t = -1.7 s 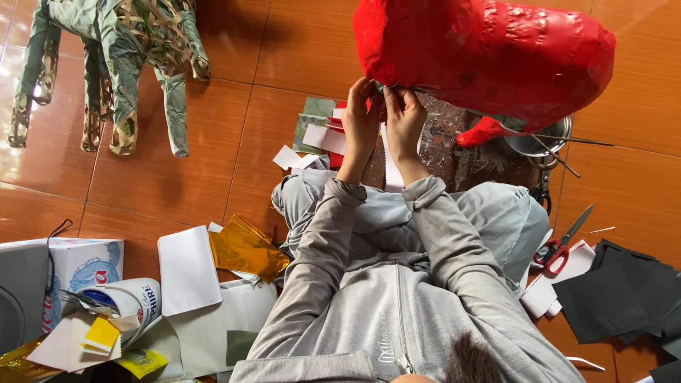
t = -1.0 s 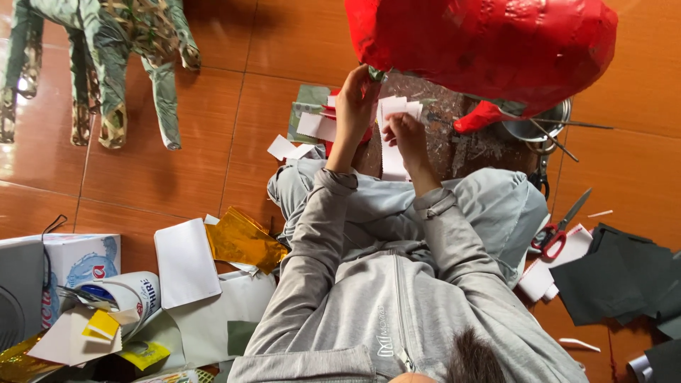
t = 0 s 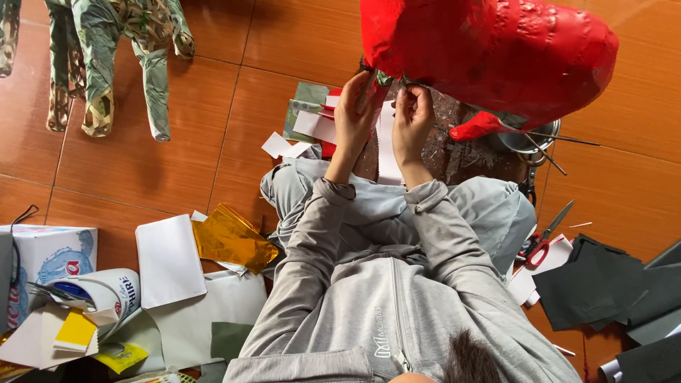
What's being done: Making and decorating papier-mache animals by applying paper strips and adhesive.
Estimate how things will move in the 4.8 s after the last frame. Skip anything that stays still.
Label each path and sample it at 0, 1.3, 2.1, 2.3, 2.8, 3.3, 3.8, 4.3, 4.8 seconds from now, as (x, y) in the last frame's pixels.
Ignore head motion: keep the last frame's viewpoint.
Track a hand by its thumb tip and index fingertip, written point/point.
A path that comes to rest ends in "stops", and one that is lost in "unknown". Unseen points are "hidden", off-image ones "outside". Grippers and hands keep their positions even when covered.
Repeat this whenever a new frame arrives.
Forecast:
left hand: (378, 96)/(366, 75) (389, 84)/(386, 72) (389, 87)/(385, 74) (389, 89)/(387, 74) (393, 89)/(390, 75) (392, 93)/(390, 78) (381, 88)/(366, 69) (386, 89)/(375, 76) (384, 84)/(377, 77)
right hand: (401, 90)/(401, 92) (392, 98)/(392, 88) (395, 92)/(399, 89) (397, 95)/(400, 89) (396, 97)/(400, 88) (395, 97)/(396, 86) (398, 99)/(397, 84) (402, 103)/(406, 92) (391, 86)/(395, 112)

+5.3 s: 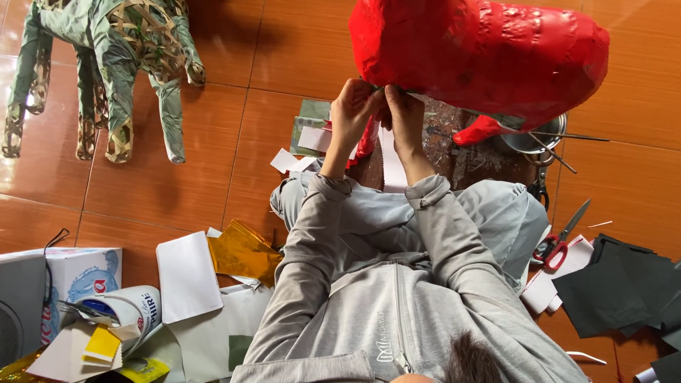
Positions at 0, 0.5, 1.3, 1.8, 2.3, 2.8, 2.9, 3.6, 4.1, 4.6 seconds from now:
thin glue brush: (552, 153) (552, 153) (552, 153) (525, 131) (489, 156) (445, 147) (435, 146) (355, 131) (447, 132) (515, 133)
left hand: (379, 92)/(371, 89) (368, 95)/(362, 97) (386, 119)/(381, 102) (352, 104)/(343, 85) (337, 101)/(338, 85) (342, 93)/(343, 82) (342, 93)/(344, 83) (340, 99)/(346, 82) (351, 100)/(338, 86) (344, 97)/(334, 87)
right hand: (390, 85)/(378, 100) (396, 148)/(392, 158) (475, 144)/(504, 131) (526, 147)/(533, 135) (522, 172)/(517, 159) (486, 199)/(481, 188) (442, 189)/(438, 175) (387, 167)/(382, 152) (471, 199)/(481, 183) (522, 157)/(526, 145)

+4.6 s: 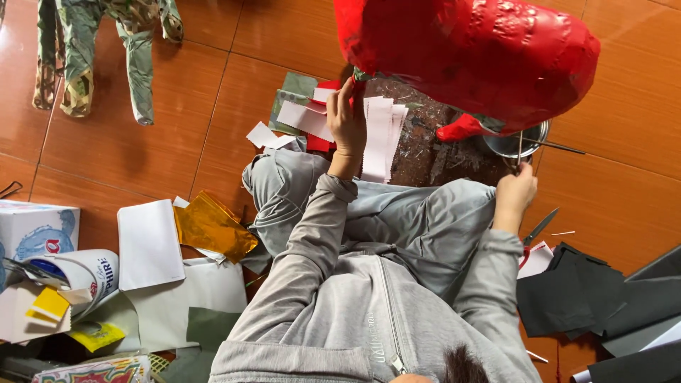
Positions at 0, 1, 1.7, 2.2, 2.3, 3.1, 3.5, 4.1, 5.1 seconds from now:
red papier-mache horse: (466, 53) (481, 64) (486, 73) (482, 82) (485, 82) (493, 110) (495, 113) (499, 90) hidden
thin glue brush: (519, 151) (524, 165) stops
left hand: (359, 88)/(351, 77) (376, 112)/(383, 84) (390, 95)/(377, 77) (374, 126)/(353, 89) (370, 132)/(353, 98) (366, 125)/(363, 113) (367, 125)/(363, 115) (372, 127)/(359, 99) (363, 130)/(358, 111)
right hand: (517, 173)/(523, 161) (459, 146)/(469, 134) (466, 138)/(474, 129) (458, 138)/(465, 129) (459, 141)/(470, 131) (458, 159)/(470, 139) (458, 159)/(470, 143) (412, 142)/(416, 126) unknown

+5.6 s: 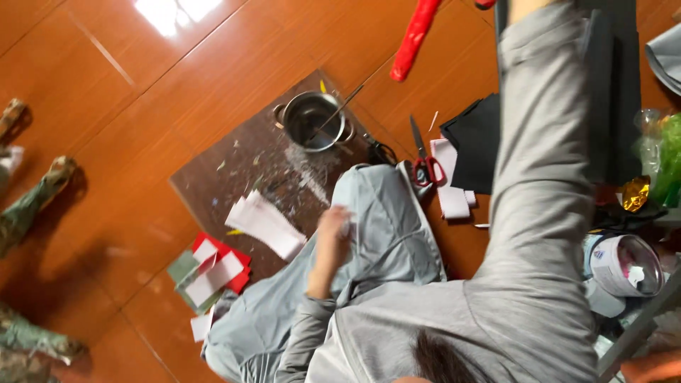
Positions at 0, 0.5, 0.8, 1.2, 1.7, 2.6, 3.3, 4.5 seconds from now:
green paper-covered bamboo horse: (23, 349) (23, 349) (23, 349) (23, 349) (23, 349) (23, 349) (23, 349) outside
left hand: (353, 227)/(349, 214) (397, 238)/(402, 219) (394, 243)/(402, 222) (393, 246)/(403, 225) (393, 237)/(398, 217) (338, 365)/(352, 343) (267, 291)/(268, 283) outside

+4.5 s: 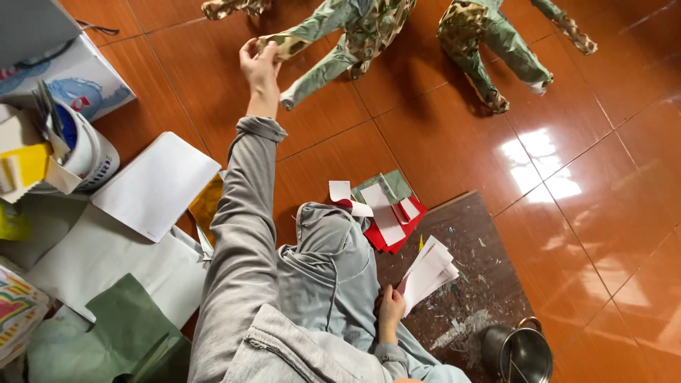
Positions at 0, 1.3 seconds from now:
green paper-covered bamboo horse: (367, 21) (391, 119)
left hand: (270, 40)/(256, 35) (304, 148)/(291, 112)
right hand: (390, 283)/(382, 293) (416, 245)/(422, 226)

